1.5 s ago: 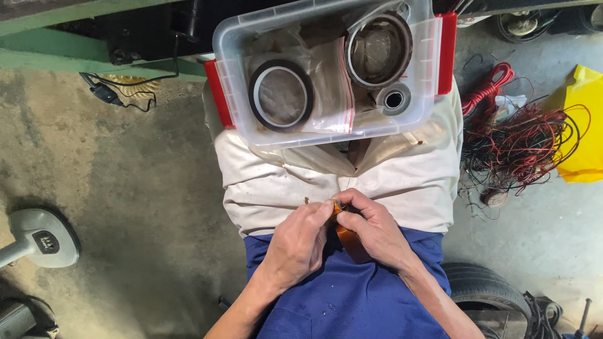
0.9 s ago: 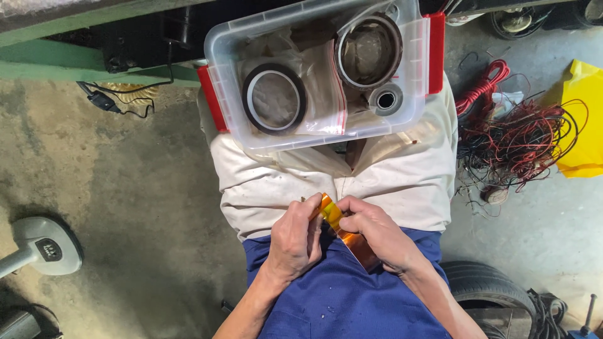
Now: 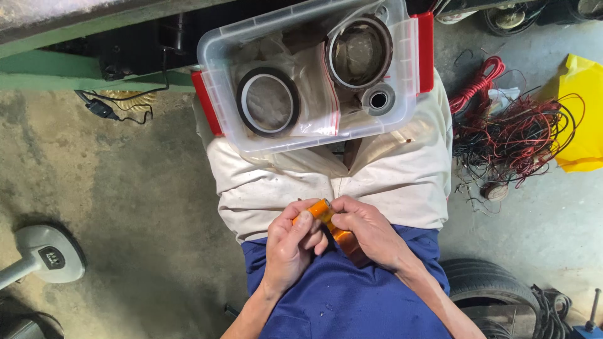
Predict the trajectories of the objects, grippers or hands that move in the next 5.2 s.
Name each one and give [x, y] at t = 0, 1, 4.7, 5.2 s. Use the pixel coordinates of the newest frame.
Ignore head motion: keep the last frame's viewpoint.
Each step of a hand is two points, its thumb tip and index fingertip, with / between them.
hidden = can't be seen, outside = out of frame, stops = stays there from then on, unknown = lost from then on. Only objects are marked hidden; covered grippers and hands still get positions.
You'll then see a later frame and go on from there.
left hand: [307, 215]/[321, 204] [318, 223]/[319, 211] unknown

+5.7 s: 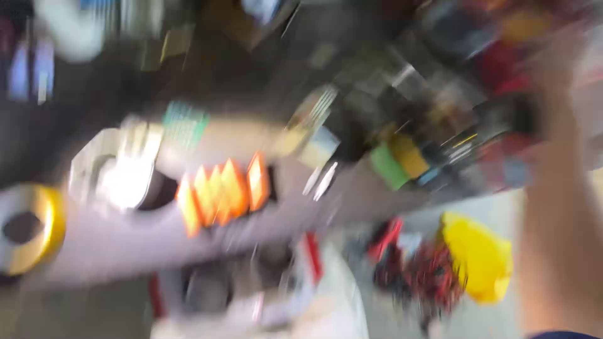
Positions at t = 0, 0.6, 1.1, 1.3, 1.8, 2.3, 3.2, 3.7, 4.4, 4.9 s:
right hand: [425, 120]/[427, 136] outside outside outside outside outside outside outside outside outside

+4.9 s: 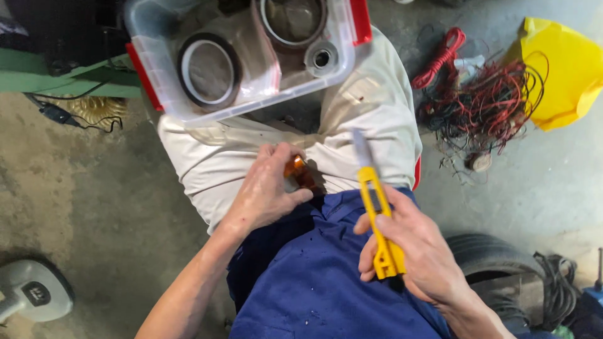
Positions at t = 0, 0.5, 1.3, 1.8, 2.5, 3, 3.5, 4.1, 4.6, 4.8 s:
orange cylindrical battery cell: [293, 166] [290, 165] [288, 168] [288, 169] [276, 173] [293, 205] [295, 211] [259, 170] [265, 165] [274, 166]
roll of amber polyimide tape: [310, 181] [321, 176] [315, 177] [313, 174] [301, 174] [301, 174] [301, 174] [302, 179] [294, 189] [298, 192]
yellow utility knife: [376, 209] [334, 215] [323, 221] [320, 221] [359, 167] [338, 188] [352, 193] [335, 176] [339, 192] [329, 195]
left hand: [308, 194]/[302, 160] [311, 191]/[290, 173] [304, 189]/[285, 169] [296, 186]/[285, 168] [286, 188]/[280, 170] [303, 214]/[299, 198] [292, 221]/[292, 210] [256, 183]/[261, 160] [291, 196]/[290, 178] [293, 193]/[292, 188]
right hand: [376, 216]/[366, 188] [340, 227]/[328, 188] [324, 230]/[315, 190] [322, 232]/[314, 192] [337, 190]/[342, 175] [301, 207]/[296, 191] [308, 210]/[306, 196] [312, 195]/[318, 172] [309, 212]/[315, 179] [299, 213]/[306, 201]

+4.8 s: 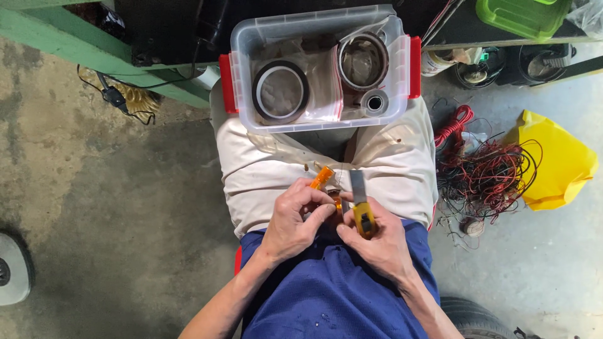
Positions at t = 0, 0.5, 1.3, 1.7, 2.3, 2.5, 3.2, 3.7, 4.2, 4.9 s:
orange cylindrical battery cell: [320, 179] [318, 190] [328, 192] [327, 190] [331, 193] [330, 193] [331, 194] [331, 194] [323, 192] [322, 190]
roll of amber polyimide tape: [335, 207] [338, 210] [337, 227] [340, 230] stops
yellow utility knife: [363, 215] [357, 214] [356, 198] [359, 197] [360, 194] [361, 193] [359, 193] [358, 192] [353, 199] [358, 197]
left hand: [332, 206]/[333, 201] [332, 213]/[332, 215] [320, 204]/[330, 177] [318, 198]/[322, 176] [321, 201]/[327, 182] [320, 202]/[327, 182] [316, 200]/[328, 183] [315, 200]/[329, 183] [319, 193]/[325, 182] [314, 189]/[313, 181]
right hand: [332, 226]/[340, 217] [334, 226]/[336, 213] [331, 210]/[334, 210] [334, 207]/[336, 208] [332, 203]/[334, 207] [331, 203]/[333, 208] [331, 201]/[333, 209] [330, 200]/[335, 214] [327, 212]/[335, 203] [332, 203]/[335, 175]

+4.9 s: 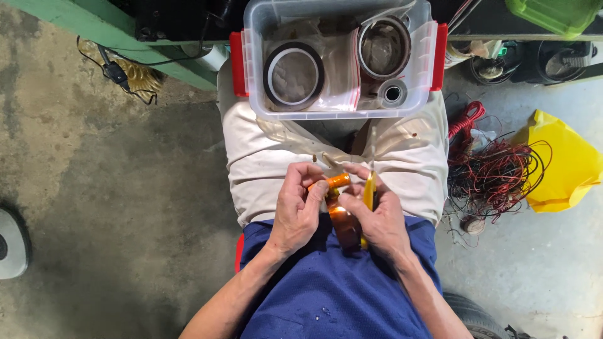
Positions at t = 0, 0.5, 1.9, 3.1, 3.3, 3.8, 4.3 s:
orange cylindrical battery cell: [332, 183] [344, 190] [349, 195] [340, 196] [337, 196] [305, 201] [303, 201]
roll of amber polyimide tape: [345, 227] [340, 236] [342, 229] [343, 227] [345, 222] [334, 202] [341, 196]
yellow utility knife: [368, 192] [387, 196] [400, 204] [387, 197] [377, 193] [355, 208] [352, 217]
left hand: [324, 181]/[323, 173] [342, 191]/[340, 181] [353, 202]/[356, 185] [344, 202]/[346, 185] [342, 201]/[348, 184] [306, 211]/[308, 177] [314, 218]/[301, 187]
right hand: [341, 197]/[346, 168] [353, 194]/[350, 181] [369, 189]/[367, 189] [357, 186]/[355, 206] [346, 184]/[352, 204] [330, 224]/[342, 212] [335, 218]/[335, 207]

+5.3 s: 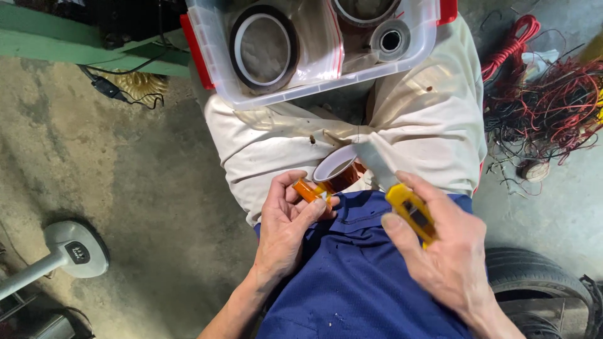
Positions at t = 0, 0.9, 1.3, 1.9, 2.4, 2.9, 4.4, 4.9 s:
orange cylindrical battery cell: [311, 194] [321, 201] [321, 200] [326, 204] [324, 201] [329, 202] [322, 202] [329, 203]
roll of amber polyimide tape: [339, 169] [341, 165] [336, 162] [356, 169] [367, 182] [358, 166] [348, 163] [356, 167]
yellow utility knife: [408, 206] [386, 227] [384, 228] [392, 234] [393, 234] [389, 229] [374, 226] [374, 225]
left hand: [321, 201]/[308, 180] [326, 204]/[317, 193] [330, 207]/[320, 196] [333, 210]/[328, 202] [335, 208]/[328, 197] [338, 205]/[328, 200] [331, 208]/[319, 195] [339, 212]/[330, 203]
right hand: [386, 221]/[403, 177] [379, 230]/[361, 207] [376, 237]/[359, 210] [381, 245]/[368, 214] [383, 241]/[369, 211] [391, 239]/[396, 220] [379, 236]/[381, 218] [376, 239]/[381, 217]

